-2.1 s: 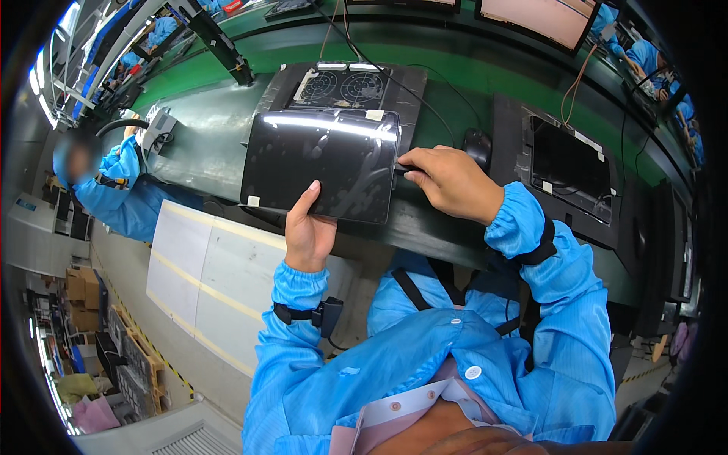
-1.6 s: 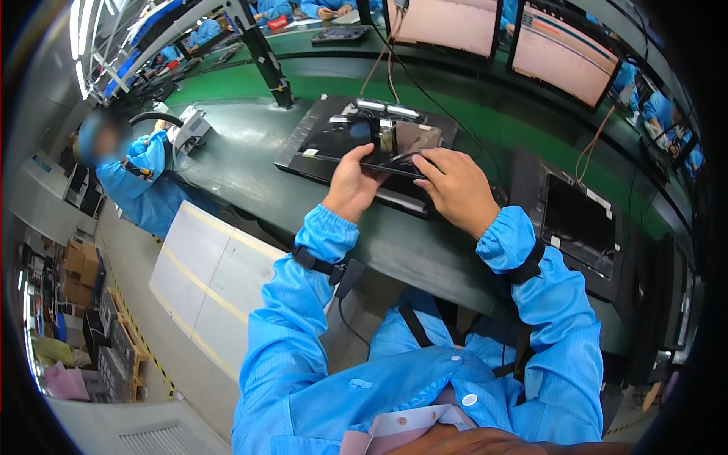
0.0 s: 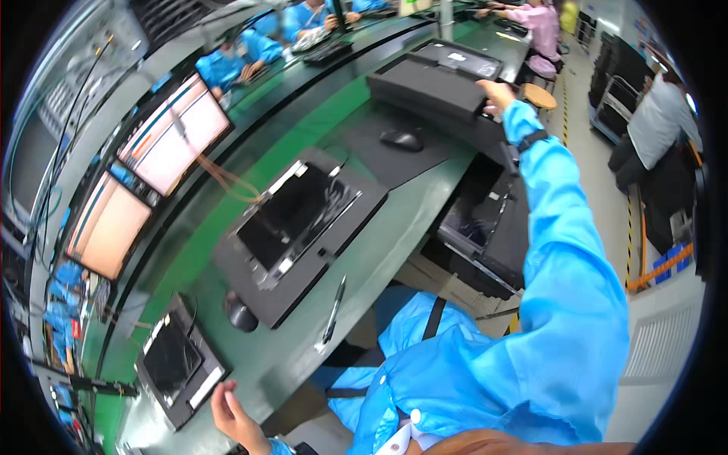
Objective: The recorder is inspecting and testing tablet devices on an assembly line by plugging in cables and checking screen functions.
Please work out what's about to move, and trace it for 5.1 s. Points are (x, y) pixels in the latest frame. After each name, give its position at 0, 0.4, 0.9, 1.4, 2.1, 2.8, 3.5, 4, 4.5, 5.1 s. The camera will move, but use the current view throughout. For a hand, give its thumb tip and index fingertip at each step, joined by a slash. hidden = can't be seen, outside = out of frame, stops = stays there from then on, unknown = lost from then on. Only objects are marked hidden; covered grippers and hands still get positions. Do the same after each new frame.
film-wrapped tablet: (458, 59) (432, 76) (345, 140) (206, 377) (303, 382) (298, 388) outside outside stops
black two-slot foam tray: (435, 77) (434, 56) (328, 255) (215, 425) (289, 431) (285, 440) outside outside stops
black pen: (334, 312) (334, 312) (336, 302) (338, 292) (321, 337) (330, 315) (249, 418) (309, 386) (309, 311) hidden
left hand: (226, 394)/(222, 384) (290, 378)/(285, 366) (267, 275)/(288, 245) (277, 367)/(283, 337) (318, 408)/(313, 384) (334, 416)/(321, 394) outside outside (279, 354)/(251, 340) (335, 252)/(298, 227)
right hand: (476, 79)/(482, 83) (481, 65)/(479, 65) (439, 244)/(425, 210) (339, 350)/(321, 343) (296, 366)/(287, 363) (295, 337)/(280, 317) (248, 443)/(229, 432) (300, 406)/(277, 402) (330, 292)/(316, 277) (344, 170)/(339, 167)

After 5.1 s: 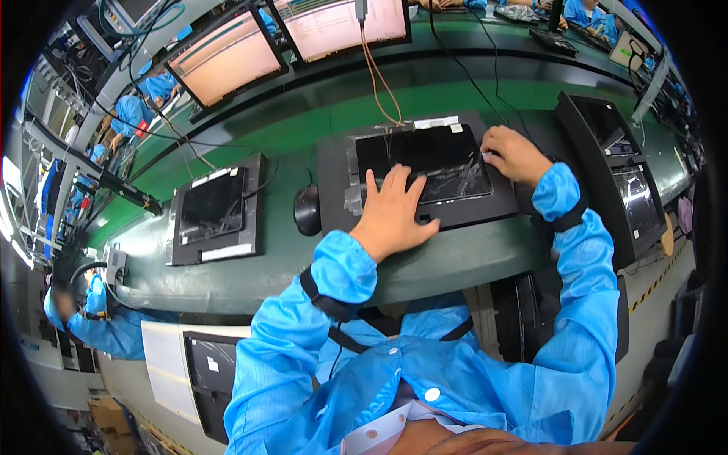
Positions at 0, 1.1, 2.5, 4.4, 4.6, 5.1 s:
film-wrapped tablet: (423, 166) (244, 309) (223, 415) (181, 405) stops
film-wrapped tablet: (605, 127) hidden hidden (614, 138) (610, 132) (547, 164)
black pen: hidden (296, 324) (351, 280) (389, 261) stops
black cable with white plug: (487, 155) (490, 201) stops
left hand: (433, 222)/(419, 175) (272, 313)/(277, 296) (225, 422)/(222, 421) (223, 355)/(217, 352) (280, 373)/(282, 361) (363, 272)/(409, 229)
right hand: (492, 157)/(490, 150) (328, 311)/(324, 296) (397, 259)/(395, 244) (631, 134)/(631, 141) (622, 120)/(620, 124) (594, 186)/(588, 167)

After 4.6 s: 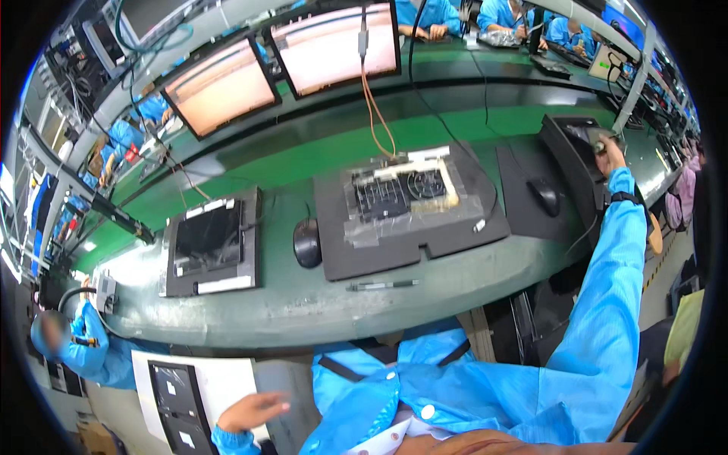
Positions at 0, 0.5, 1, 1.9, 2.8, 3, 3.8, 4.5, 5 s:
film-wrapped tablet: (585, 142) (529, 183) (325, 300) (296, 296) (403, 220) (433, 208) (413, 199) (410, 199) (408, 193)
black cable with white plug: (480, 225) (480, 225) (463, 241) (364, 311) (489, 207) (503, 180) (475, 185) stops
left hand: (283, 407)/(283, 394) (369, 302)/(405, 257) (298, 326)/(307, 304) (281, 321)/(288, 303) (423, 268)/(438, 261) (441, 277)/(448, 271) (388, 248)/(363, 204) (386, 242)/(364, 206) (378, 253)/(362, 218)
right hand: (595, 129)/(594, 133) (573, 197)/(566, 181) (469, 246)/(466, 235) (377, 315)/(373, 304) (481, 218)/(465, 217) (504, 190)/(489, 193) (470, 208)/(474, 189) (470, 222)/(471, 198) (456, 227)/(464, 199)

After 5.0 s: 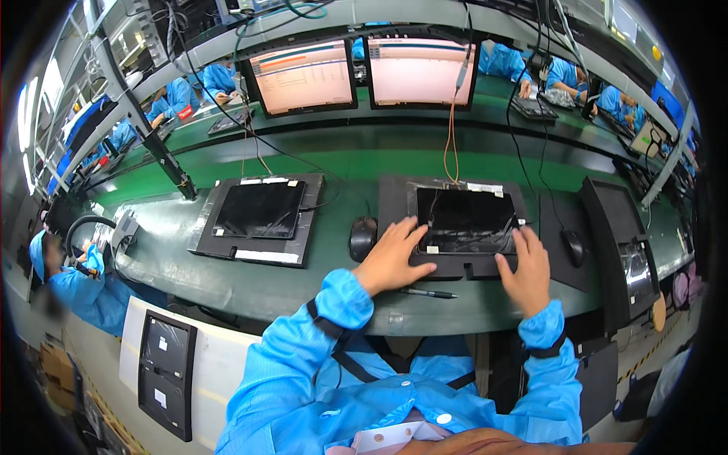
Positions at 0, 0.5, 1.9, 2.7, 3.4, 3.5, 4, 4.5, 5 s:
film-wrapped tablet: (260, 209) (260, 209) (257, 216) (192, 271) (345, 305) (346, 306) (349, 306) (276, 297) (369, 292)
black pen: (428, 293) (428, 293) hidden (408, 289) (386, 314) (383, 314) (399, 312) (399, 287) (406, 291)
flat black foam sheet: (598, 384) (598, 384) (598, 384) (598, 384) (598, 384) (598, 384) (598, 384) (598, 384) (575, 397)
black cable with black plug: (307, 209) (307, 209) (315, 209) (316, 242) stops
left hand: (428, 265)/(422, 230) (371, 293)/(362, 300) (284, 250)/(265, 220) (210, 302)/(207, 285) (346, 332)/(349, 316) (347, 333)/(351, 317) (345, 335)/(349, 321) (251, 313)/(262, 299) (331, 304)/(345, 294)
right hand: (501, 259)/(514, 235) (440, 301)/(445, 302) (317, 212)/(317, 203) (411, 277)/(417, 265) (366, 314)/(360, 302) (362, 311)/(357, 299) (373, 311)/(368, 301) (396, 303)/(411, 290) (590, 388)/(607, 396)

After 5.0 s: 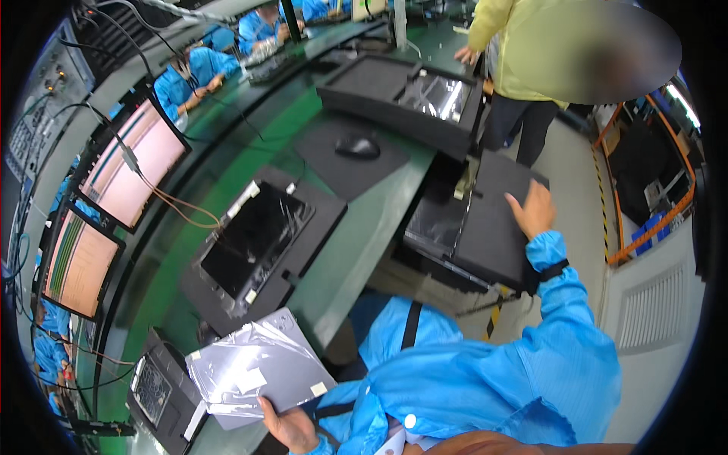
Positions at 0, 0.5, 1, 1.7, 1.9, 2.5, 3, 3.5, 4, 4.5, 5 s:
film-wrapped tablet: (259, 370) (257, 369) outside outside outside outside outside stops
flat black foam sheet: (504, 222) (509, 216) (515, 177) outside outside outside outside stops
left hand: (257, 402)/(258, 383) (256, 401)/(255, 381) outside outside outside outside outside outside (260, 351)/(255, 350) (233, 363)/(230, 362) (233, 361)/(230, 362)
right hand: (508, 200)/(530, 185) (539, 205)/(541, 211) (532, 146)/(529, 126) outside/(243, 445) outside outside (314, 430)/(304, 425) (336, 376)/(326, 371) (324, 312)/(324, 310) (231, 347)/(218, 331) (222, 348)/(206, 324)

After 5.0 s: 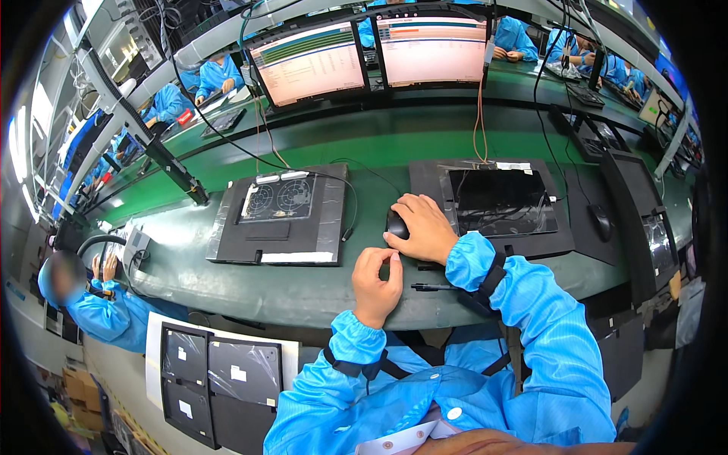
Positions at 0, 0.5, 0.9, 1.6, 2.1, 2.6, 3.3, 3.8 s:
black two-slot foam tray: (588, 134) (588, 134) (588, 134) (588, 134) (588, 134) (570, 134) (571, 126) (642, 160)
film-wrapped tablet: (578, 134) (578, 134) (578, 134) (578, 134) (578, 134) (578, 134) (566, 105) (636, 123)
film-wrapped tablet: hidden (607, 135) (607, 135) (607, 135) (607, 135) (607, 135) (603, 118) (667, 173)
left hand: (394, 255)/(393, 253) (394, 255)/(393, 252) (399, 257)/(394, 247) (393, 255)/(390, 248) (384, 259)/(384, 252) (372, 266)/(374, 257) (374, 273)/(378, 265) (377, 264)/(380, 258)
right hand: (390, 237)/(397, 209) (392, 237)/(397, 208) (391, 239)/(397, 208) (387, 237)/(394, 211) (537, 183)/(533, 170) (585, 150)/(587, 161) (593, 126)/(586, 127) (636, 156)/(634, 152)

